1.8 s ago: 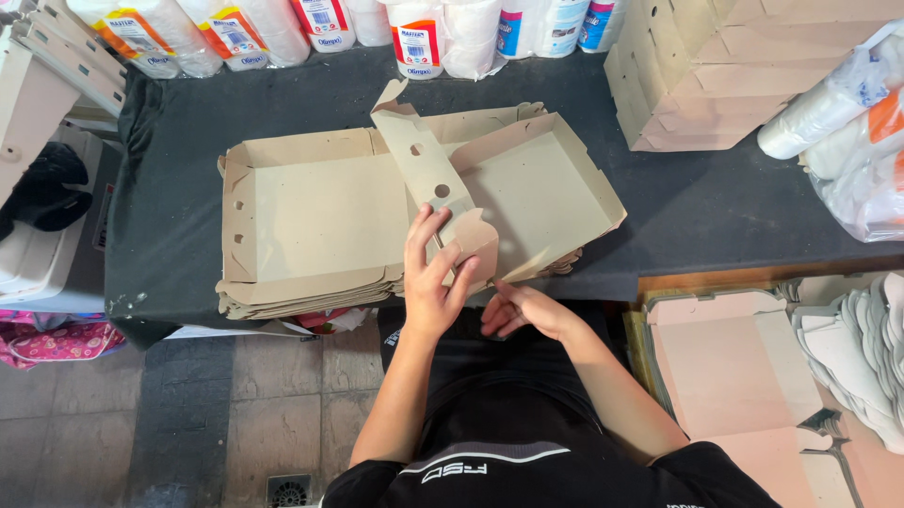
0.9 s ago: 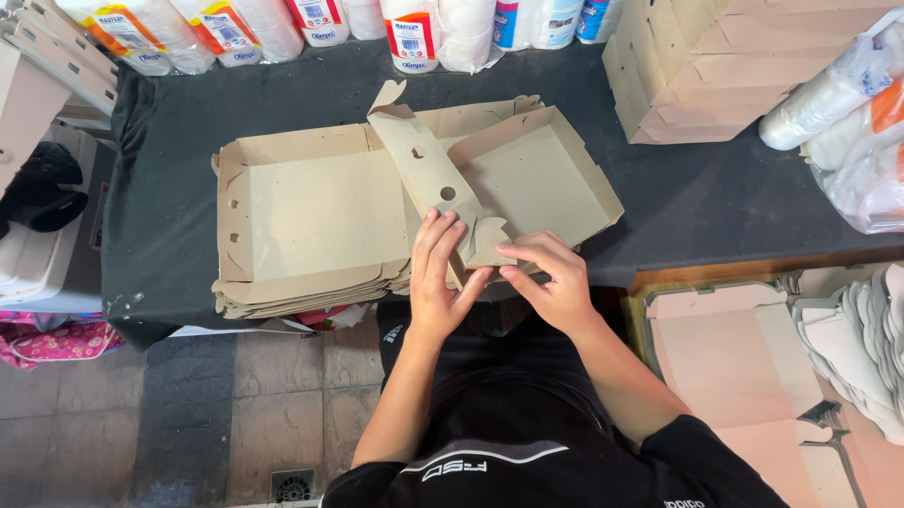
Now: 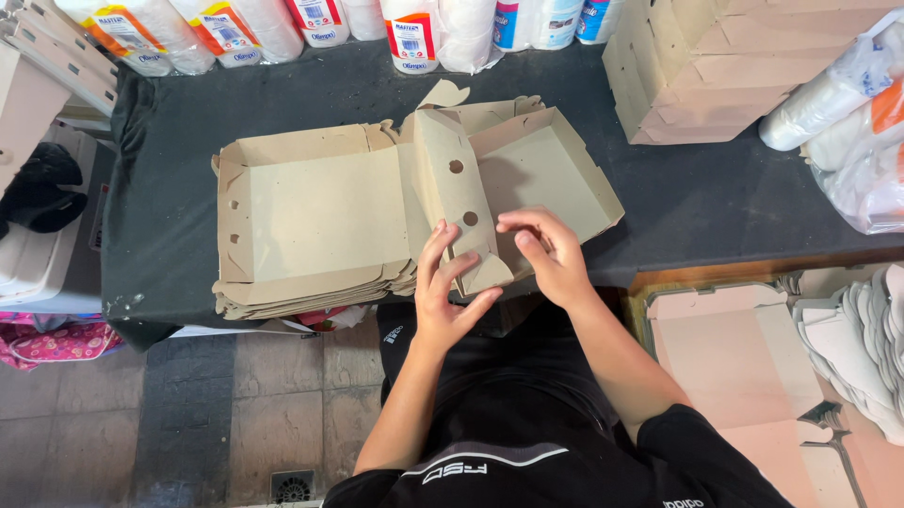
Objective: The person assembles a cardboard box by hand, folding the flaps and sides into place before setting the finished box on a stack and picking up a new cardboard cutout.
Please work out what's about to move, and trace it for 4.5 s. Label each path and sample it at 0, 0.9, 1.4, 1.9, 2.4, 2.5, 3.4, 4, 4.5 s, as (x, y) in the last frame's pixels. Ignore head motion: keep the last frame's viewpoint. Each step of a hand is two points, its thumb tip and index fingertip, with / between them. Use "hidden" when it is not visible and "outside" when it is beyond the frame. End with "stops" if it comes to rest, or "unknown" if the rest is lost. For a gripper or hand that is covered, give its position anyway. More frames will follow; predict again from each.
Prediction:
brown cardboard box: (487, 190) (488, 213) (487, 213) (486, 214) (466, 215) (463, 212) (439, 227) stops
left hand: (503, 288)/(474, 254) (516, 337)/(497, 310) (505, 326)/(483, 302) (506, 325)/(485, 300) (449, 308)/(415, 285) (441, 302)/(403, 280) (400, 317)/(352, 304) (363, 326)/(336, 326) (355, 333)/(337, 334)
right hand: (519, 233)/(501, 220) (490, 136)/(488, 87) (478, 150)/(468, 125) (480, 147)/(474, 124) (556, 154)/(556, 132) (578, 157)/(585, 138) (518, 193)/(525, 166) (398, 183)/(409, 166) (411, 168)/(417, 157)

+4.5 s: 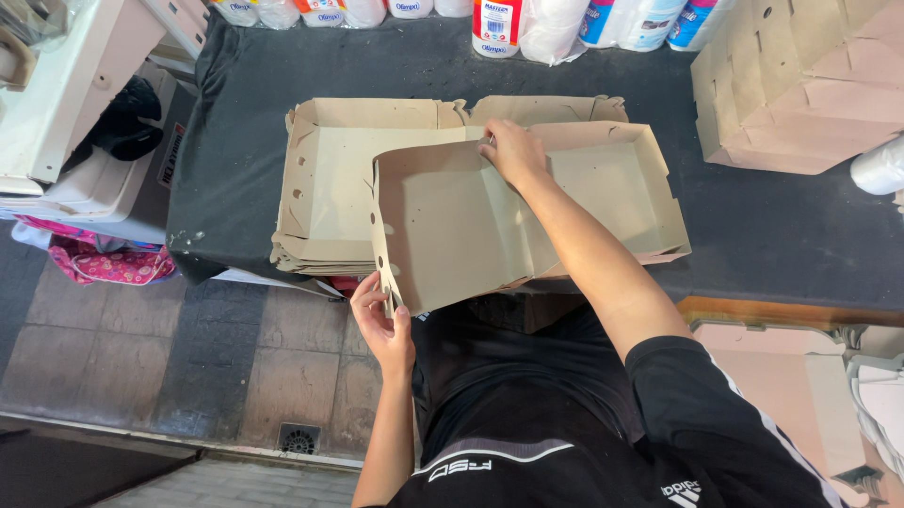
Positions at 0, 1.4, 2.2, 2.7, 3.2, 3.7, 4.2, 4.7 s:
brown cardboard box: (506, 216) (527, 220) (525, 216) (530, 214) (531, 212) (527, 209) (552, 204) (586, 202)
left hand: (407, 303)/(388, 301) (402, 289)/(386, 291) (451, 284)/(420, 278) (483, 286)/(447, 278) (489, 282)/(450, 275) (480, 264)/(445, 263) (508, 268)/(470, 250) (558, 270)/(542, 236)
right hand: (480, 150)/(488, 139) (502, 158)/(493, 158) (510, 152)/(510, 153) (524, 157)/(519, 158) (526, 160)/(525, 155) (531, 153)/(527, 151) (624, 163)/(624, 137) (728, 238)/(713, 232)

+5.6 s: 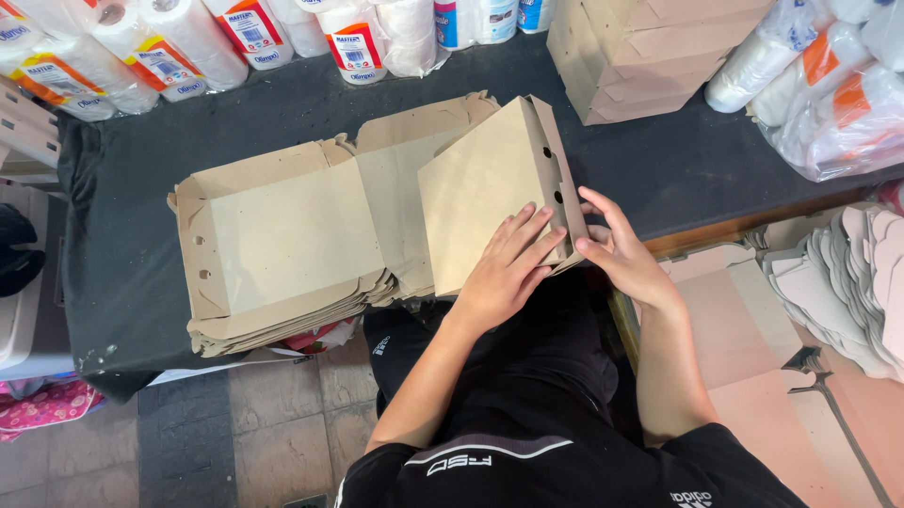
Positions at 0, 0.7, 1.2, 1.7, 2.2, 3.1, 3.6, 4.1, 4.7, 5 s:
brown cardboard box: (492, 190) (462, 183) (431, 196) (485, 174) (600, 111) hidden hidden hidden hidden hidden
brown cardboard box: (353, 219) (353, 219) (353, 219) (353, 219) (353, 219) (353, 219) (353, 219) (353, 219) (353, 219) (386, 210)
left hand: (553, 268)/(566, 230) (506, 261)/(477, 228) (414, 270)/(349, 270) (477, 280)/(422, 261) (516, 272)/(498, 239) (505, 265)/(497, 246) (504, 267)/(496, 247) stops
right hand: (577, 245)/(582, 191) (520, 284)/(519, 227) (484, 334)/(460, 302) (529, 269)/(539, 257) (639, 210)/(642, 205) unknown

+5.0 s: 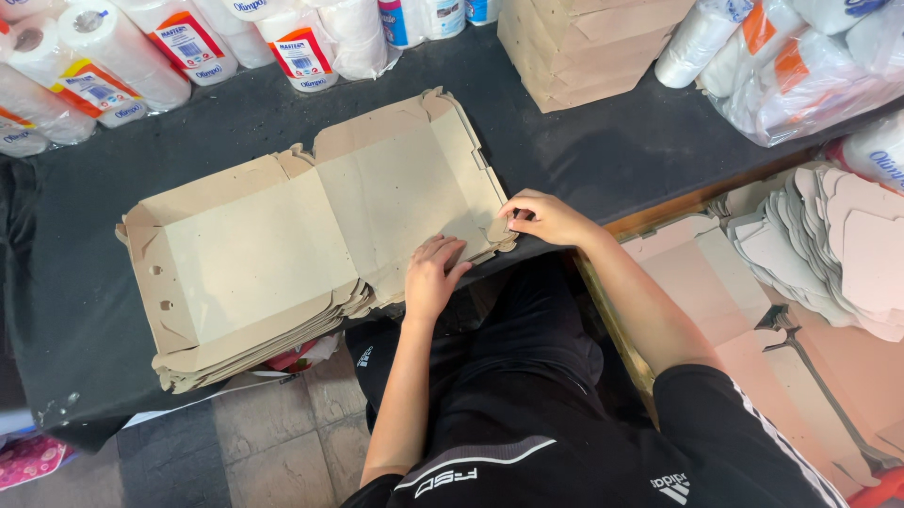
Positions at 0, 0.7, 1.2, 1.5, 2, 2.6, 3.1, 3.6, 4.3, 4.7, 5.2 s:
brown cardboard box: (336, 226) (334, 224) (335, 224) (339, 226) (350, 245) (356, 257) (363, 275) (359, 275) (357, 280) (361, 282) (371, 258)
left hand: (468, 261)/(462, 243) (460, 260)/(454, 243) (445, 232)/(439, 236) (446, 228)/(439, 231) (462, 234)/(458, 236) (472, 257)/(469, 258) (481, 313)/(475, 315) (475, 319)/(469, 323) (473, 316)/(469, 319) (475, 320)/(468, 324) (449, 324)/(445, 324)
right hand: (509, 224)/(501, 215) (510, 224)/(498, 212) (503, 218)/(497, 208) (511, 197)/(503, 182) (494, 203)/(510, 169) (502, 181)/(498, 165) (486, 181)/(488, 159) (502, 175)/(494, 153) (476, 173)/(471, 179) (469, 194)/(470, 191) (486, 157)/(487, 163)

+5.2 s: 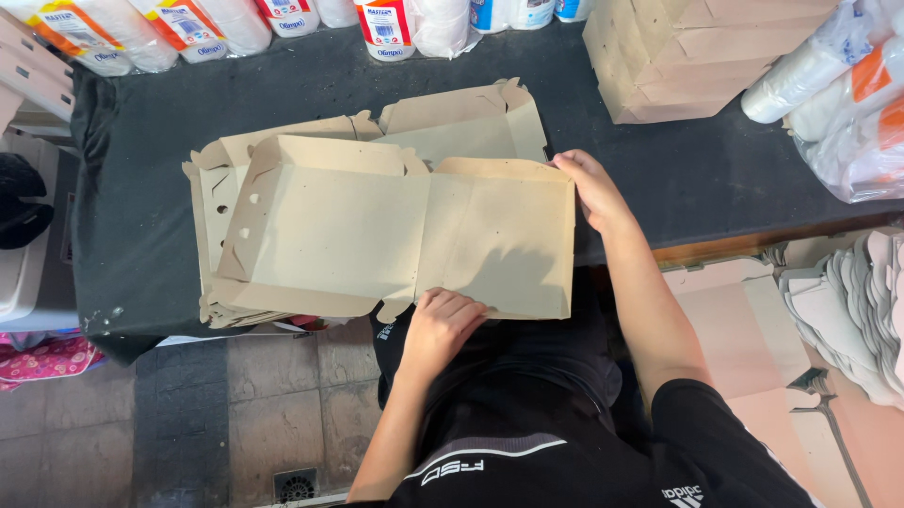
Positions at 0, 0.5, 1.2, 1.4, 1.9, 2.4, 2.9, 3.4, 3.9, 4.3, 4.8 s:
brown cardboard box: (421, 234) (443, 218) (480, 211) (482, 208) (487, 191) (483, 193) (475, 196) (477, 192) (453, 193) (443, 195) (471, 190)
left hand: (489, 314)/(484, 313) (466, 288)/(470, 285) (535, 274)/(536, 270) (530, 279)/(533, 264) (455, 291)/(450, 274) (442, 274)/(439, 273) (458, 265)/(456, 262) (443, 269)/(446, 264) (387, 286)/(344, 265) (433, 280)/(404, 248) (489, 289)/(476, 262)
right hand: (555, 156)/(553, 162) (603, 160)/(582, 156) (504, 283)/(511, 243) (498, 277)/(513, 241) (516, 235)/(545, 205) (509, 230)/(528, 207) (492, 249)/(522, 209) (504, 237)/(521, 213) (503, 242)/(504, 226) (481, 247)/(471, 243) (492, 274)/(490, 296)

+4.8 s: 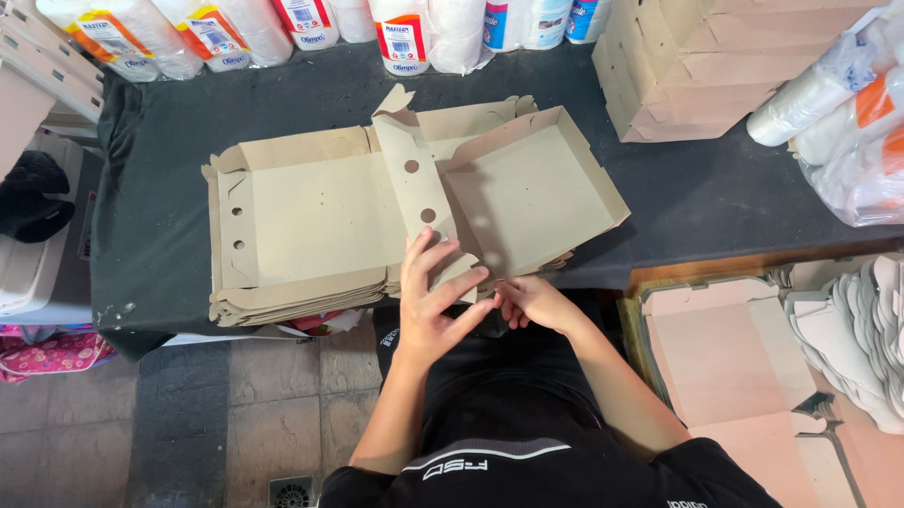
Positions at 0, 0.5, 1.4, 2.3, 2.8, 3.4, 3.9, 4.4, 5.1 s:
brown cardboard box: (480, 202) (491, 202) (496, 198) (499, 209) (502, 228) (509, 199) stops
left hand: (495, 298)/(484, 271) (491, 278)/(478, 258) (508, 282)/(488, 266) (417, 149)/(419, 130) (395, 175)/(428, 158) (449, 246)/(430, 182) (460, 232)/(437, 189) (471, 245)/(444, 211) (467, 245)/(441, 212)
right hand: (498, 285)/(496, 306) (504, 281)/(494, 280) (500, 271)/(488, 250) (527, 273)/(520, 247) (580, 243)/(568, 227) (594, 186)/(574, 182) (609, 186)/(594, 171) (681, 497)/(531, 453) (633, 436)/(567, 399)

